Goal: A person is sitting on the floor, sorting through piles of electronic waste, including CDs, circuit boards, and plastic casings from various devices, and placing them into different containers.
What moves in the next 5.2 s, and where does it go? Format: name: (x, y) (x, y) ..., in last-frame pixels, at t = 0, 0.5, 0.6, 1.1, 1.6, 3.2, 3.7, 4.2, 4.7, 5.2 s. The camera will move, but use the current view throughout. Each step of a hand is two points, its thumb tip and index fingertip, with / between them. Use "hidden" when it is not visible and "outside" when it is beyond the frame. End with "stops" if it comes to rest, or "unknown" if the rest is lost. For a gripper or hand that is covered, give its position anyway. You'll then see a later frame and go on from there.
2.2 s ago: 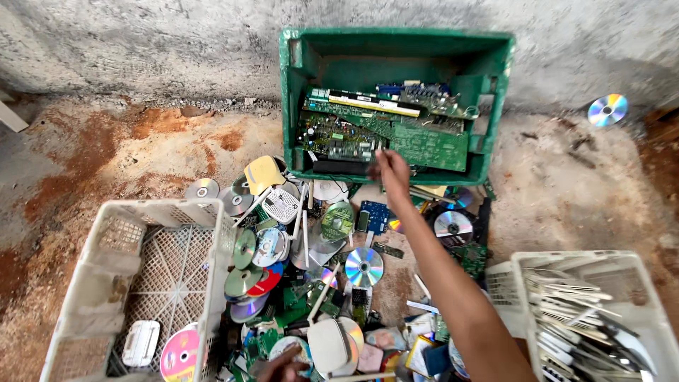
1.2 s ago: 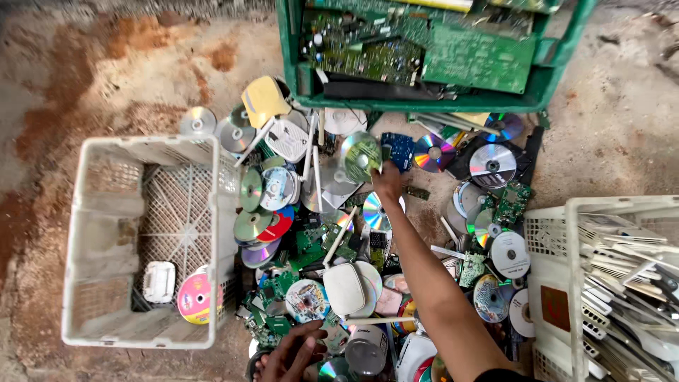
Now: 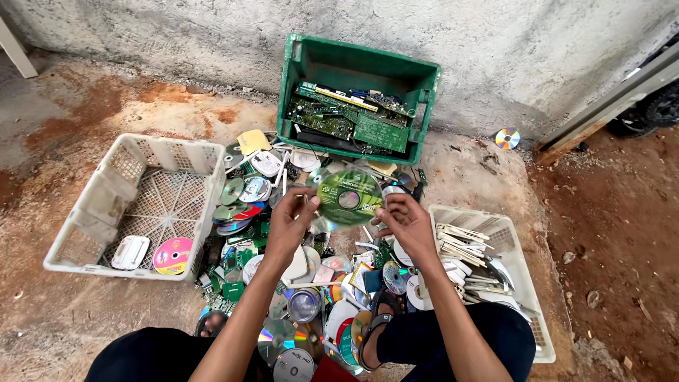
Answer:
green-label CD in clear sleeve: (349, 198) (352, 202) (354, 198) (343, 203) (350, 182) (169, 259) (173, 253) stops
light blue picture CD: (326, 220) (326, 220) (326, 220) (326, 220) (326, 220) (326, 220) (326, 220) (329, 216) (311, 212) (334, 213)
left hand: (315, 200)/(315, 194) (317, 200)/(320, 193) (318, 203)/(318, 195) (303, 202)/(311, 205) (295, 210)/(303, 207) unknown
right hand: (378, 212)/(381, 203) (385, 214)/(390, 211) (385, 211)/(390, 208) (375, 215)/(379, 213) (379, 185)/(379, 181) (182, 252)/(170, 239) (319, 236)/(326, 228) (318, 228)/(326, 222) (329, 209)/(331, 204) (364, 225)/(364, 221)

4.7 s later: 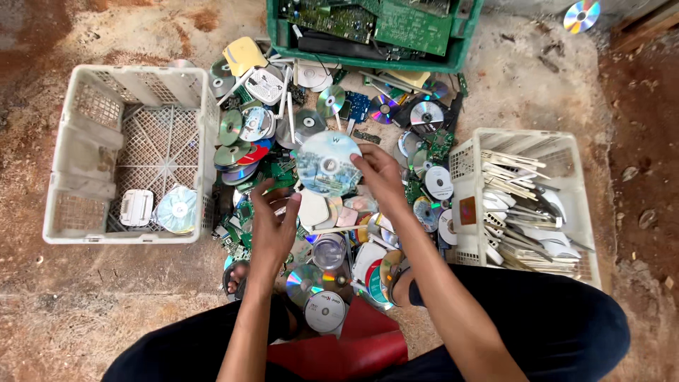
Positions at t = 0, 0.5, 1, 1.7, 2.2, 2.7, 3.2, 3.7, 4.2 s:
light blue picture CD: (330, 164) (363, 178) (365, 181) (373, 211) (370, 197) (289, 155) (165, 207) (179, 218) (179, 213)
left hand: (300, 196)/(272, 183) (328, 200)/(327, 189) (330, 200)/(327, 191) (318, 210)/(324, 211) (330, 211)/(325, 202) (352, 247)/(351, 242) (360, 273)/(348, 265) (343, 285)/(335, 265) (332, 282)/(322, 259)
right hand: (353, 158)/(354, 150) (404, 187)/(403, 179) (403, 190)/(406, 180) (418, 202)/(422, 198) (406, 194)/(407, 177) (314, 139)/(313, 130) (166, 187)/(155, 187) (188, 220)/(157, 198) (328, 189)/(326, 180)

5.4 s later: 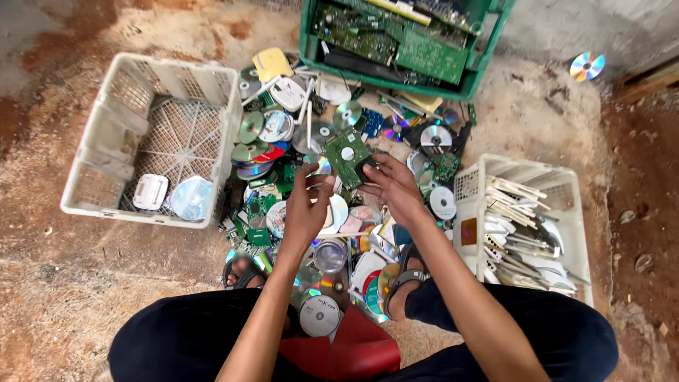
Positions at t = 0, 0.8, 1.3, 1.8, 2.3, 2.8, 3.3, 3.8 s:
laptop hard drive with green board: (348, 156) (375, 194) (380, 197) (371, 187) (374, 188) (388, 196) (371, 191) (369, 190)
left hand: (330, 179)/(317, 167) (352, 189)/(352, 174) (350, 193)/(352, 177) (340, 189)/(344, 177) (344, 191)/(345, 175) (350, 202)/(365, 196) (347, 194)/(342, 181) (344, 195)/(341, 187)
right hand: (365, 168)/(370, 159) (379, 218)/(391, 203) (403, 193)/(398, 183) (400, 200)/(398, 181) (401, 200)/(402, 185) (420, 200)/(415, 202) (401, 198)/(398, 184) (398, 198)/(397, 182)

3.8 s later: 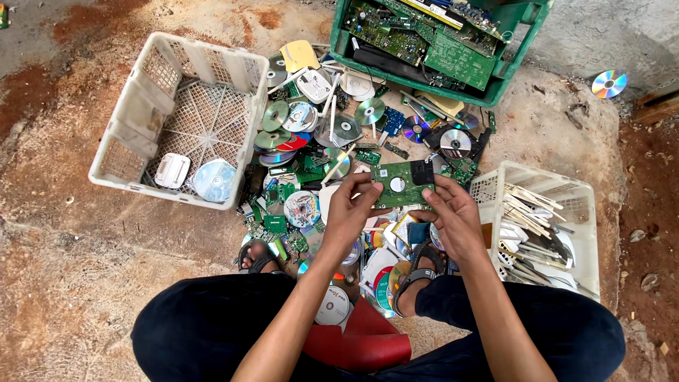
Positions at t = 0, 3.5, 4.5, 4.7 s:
gold CD: hidden (397, 153) (409, 171) (416, 170)
left hand: (380, 185)/(375, 178) (335, 224)/(338, 217) (383, 168)/(385, 161) (382, 174)/(382, 163)
right hand: (429, 194)/(428, 178) (394, 166)/(395, 159) (439, 178)/(434, 171) (441, 176)/(441, 168)

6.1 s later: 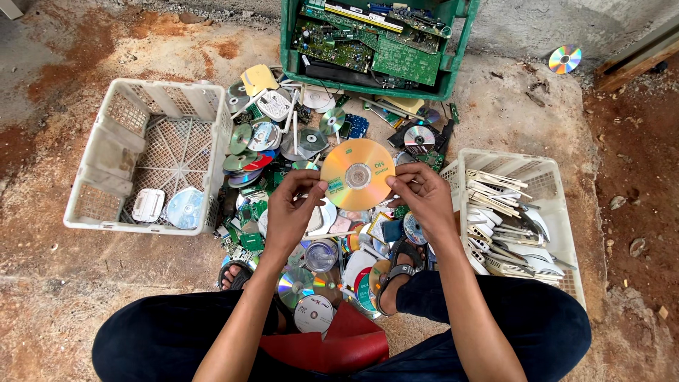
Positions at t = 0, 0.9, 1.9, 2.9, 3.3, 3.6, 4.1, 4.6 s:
gold CD: (358, 175) (199, 180) (193, 207) stops
white CD with purple and blue stripes: hidden hidden hidden (282, 192) (338, 182) (348, 188) (350, 185) (358, 183)
left hand: (325, 184)/(321, 176) (348, 263)/(352, 268) (348, 271)/(338, 265) (305, 228)/(302, 229) (310, 186)/(311, 183) (320, 186)/(322, 182) (323, 189)/(320, 177) (321, 185)/(325, 188)
right hand: (389, 179)/(393, 172) (210, 162)/(207, 151) (230, 174)/(227, 169) (291, 187)/(289, 182) (364, 176)/(364, 169) (375, 193)/(376, 188) (377, 191)/(379, 185) (393, 186)/(393, 185)

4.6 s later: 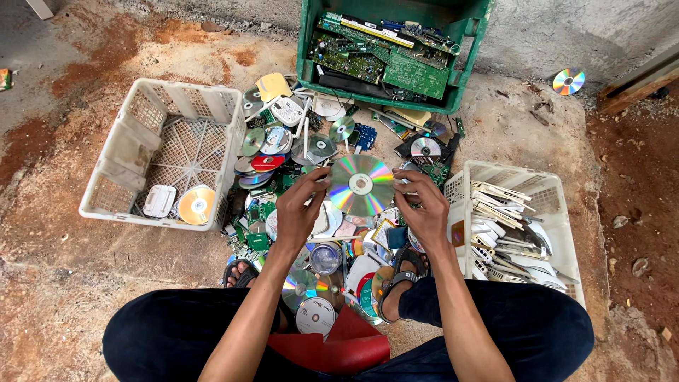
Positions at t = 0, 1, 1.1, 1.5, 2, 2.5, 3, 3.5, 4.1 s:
white CD with purple and blue stripes: (361, 185) (245, 166) (216, 178) (209, 211) (199, 203) stops
small square green circuit board: (259, 242) (259, 242) (259, 242) (259, 242) (260, 242) (279, 224) (361, 187) (373, 187) (381, 183)
left hand: (325, 185)/(329, 188) (343, 252)/(335, 241) (344, 263)/(341, 254) (333, 267)/(333, 268) (320, 270)/(321, 264) (336, 271)/(335, 270) (338, 185)/(345, 185) (358, 190)/(363, 190) (361, 177)/(372, 169)
right hand: (395, 189)/(395, 188) (262, 153)/(264, 146) (231, 162)/(231, 155) (217, 207)/(209, 191) (237, 229)/(245, 218) (280, 221)/(283, 217) (373, 177)/(371, 176) (393, 193)/(389, 191) (403, 186)/(398, 175)

